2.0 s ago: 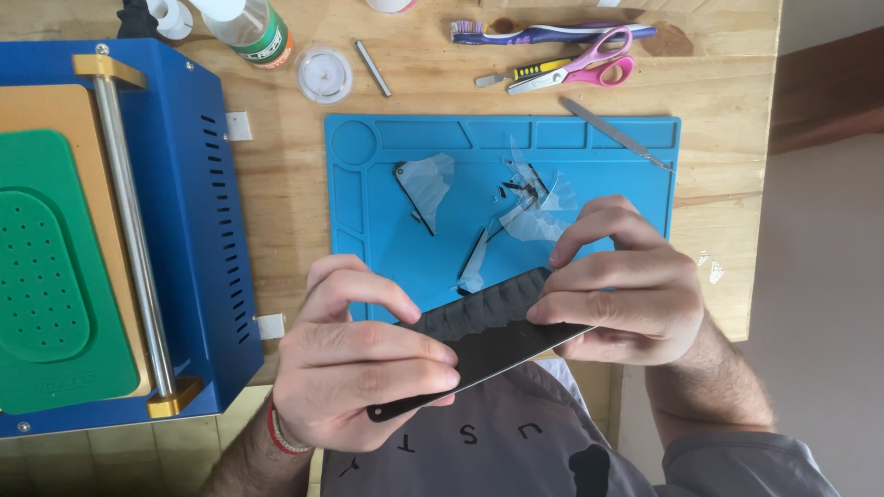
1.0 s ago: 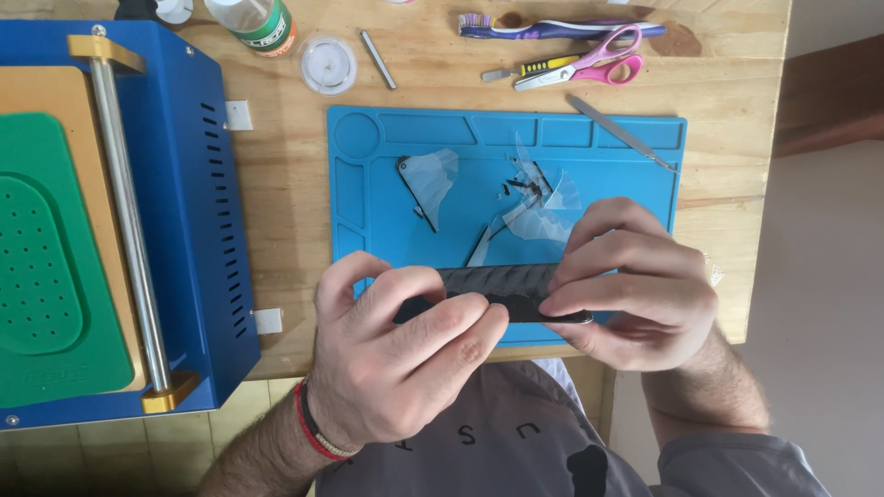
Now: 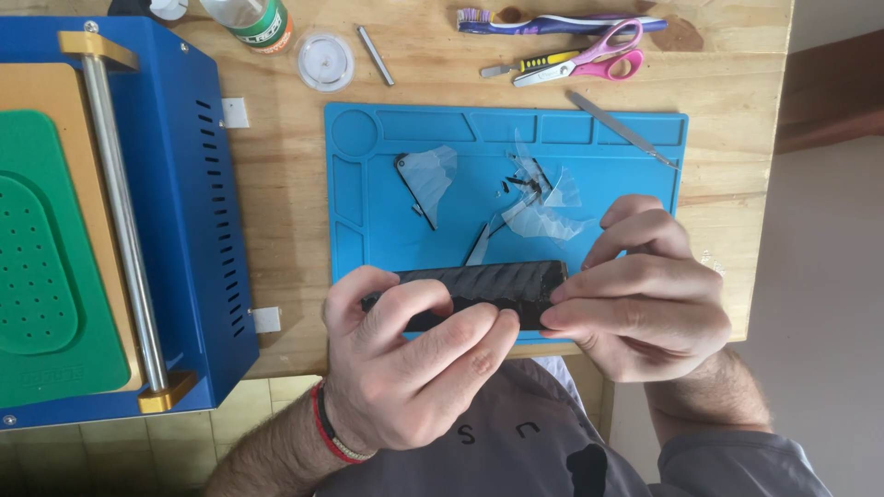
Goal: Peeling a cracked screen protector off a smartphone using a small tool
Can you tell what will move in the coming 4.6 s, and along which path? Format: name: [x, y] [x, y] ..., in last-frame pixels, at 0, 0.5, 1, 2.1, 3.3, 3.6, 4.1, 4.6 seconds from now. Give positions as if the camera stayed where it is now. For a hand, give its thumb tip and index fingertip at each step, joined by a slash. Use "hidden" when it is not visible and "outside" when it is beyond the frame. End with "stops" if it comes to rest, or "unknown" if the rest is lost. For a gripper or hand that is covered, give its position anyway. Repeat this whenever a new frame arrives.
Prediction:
black smartphone screen panel: [467, 294] [457, 293] [446, 295] [452, 299] [549, 266] [484, 281] [523, 341] [546, 299]
left hand: [480, 313]/[505, 330] [467, 318]/[491, 329] [448, 308]/[482, 325] [459, 299]/[480, 327] [465, 302]/[454, 256] [439, 322]/[393, 259] [541, 339]/[501, 248] [565, 356]/[537, 314]
right hand: [568, 312]/[545, 317] [554, 327]/[547, 308] [558, 333]/[541, 323] [551, 316]/[543, 315] [638, 242]/[623, 231] [573, 222]/[582, 186] [552, 376]/[545, 332] [624, 311]/[617, 297]

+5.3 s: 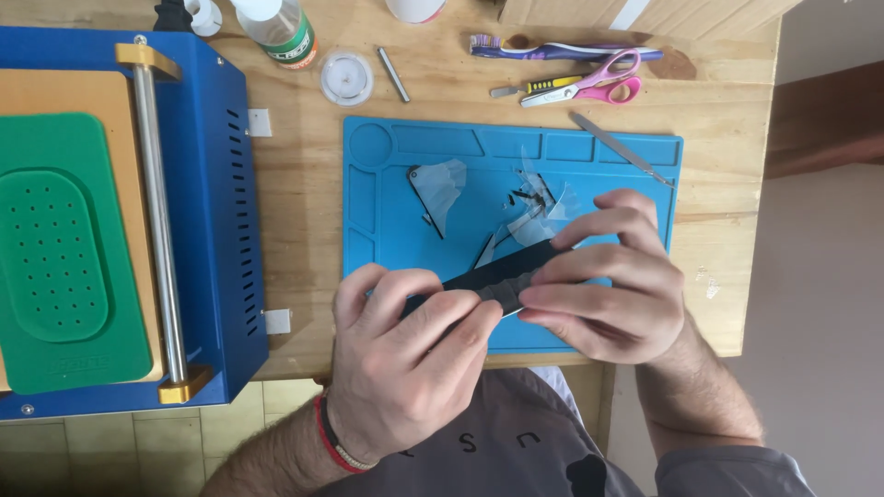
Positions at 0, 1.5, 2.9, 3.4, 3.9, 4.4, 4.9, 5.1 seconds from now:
black smartphone screen panel: [483, 290] [489, 299] [620, 319] [622, 299] [578, 267] [467, 299] [511, 328] [520, 283]
left hand: [478, 303]/[493, 316] [457, 318]/[468, 328] [611, 432]/[625, 306] [642, 407]/[594, 258] [513, 376]/[554, 294] [462, 347]/[447, 376] [479, 398]/[483, 382] [487, 365]/[478, 326]
right hand: [524, 312]/[527, 300] [562, 308]/[601, 279] [615, 187]/[615, 157] [586, 155]/[573, 153] [631, 230]/[636, 207] [608, 392]/[560, 227] [505, 381]/[477, 285] [507, 326]/[499, 238]

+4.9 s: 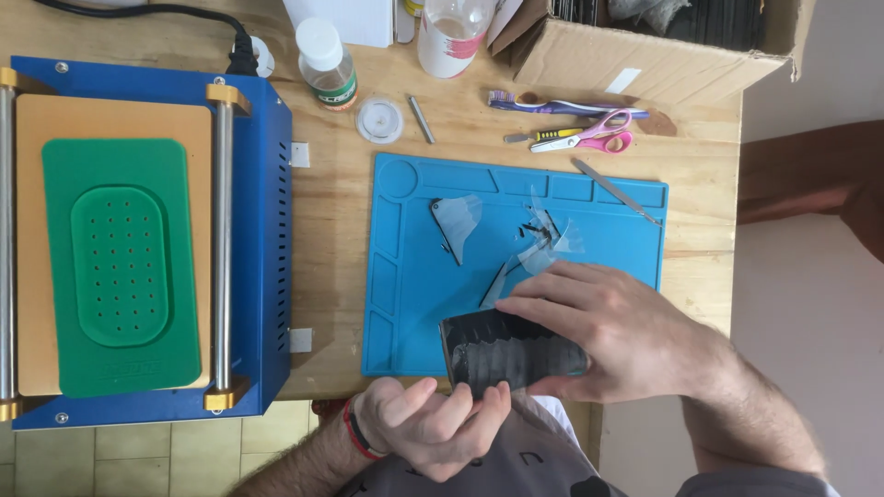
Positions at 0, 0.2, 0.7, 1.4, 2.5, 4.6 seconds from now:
black smartphone screen panel: [528, 347] [536, 304] [574, 96] [580, 91] [579, 111] [579, 111]
blue silicone work mat: [514, 273] [514, 273] [514, 273] [514, 273] [514, 273] outside
left hand: [501, 411]/[502, 398] [510, 378]/[500, 343] [471, 337]/[468, 316] [462, 325]/[464, 307] [473, 285]/[460, 242] [444, 356]/[442, 347]
right hand: [522, 397]/[497, 306] [524, 344]/[519, 263] [563, 122]/[584, 60] [574, 103]/[597, 61] [572, 193]/[575, 191] outside

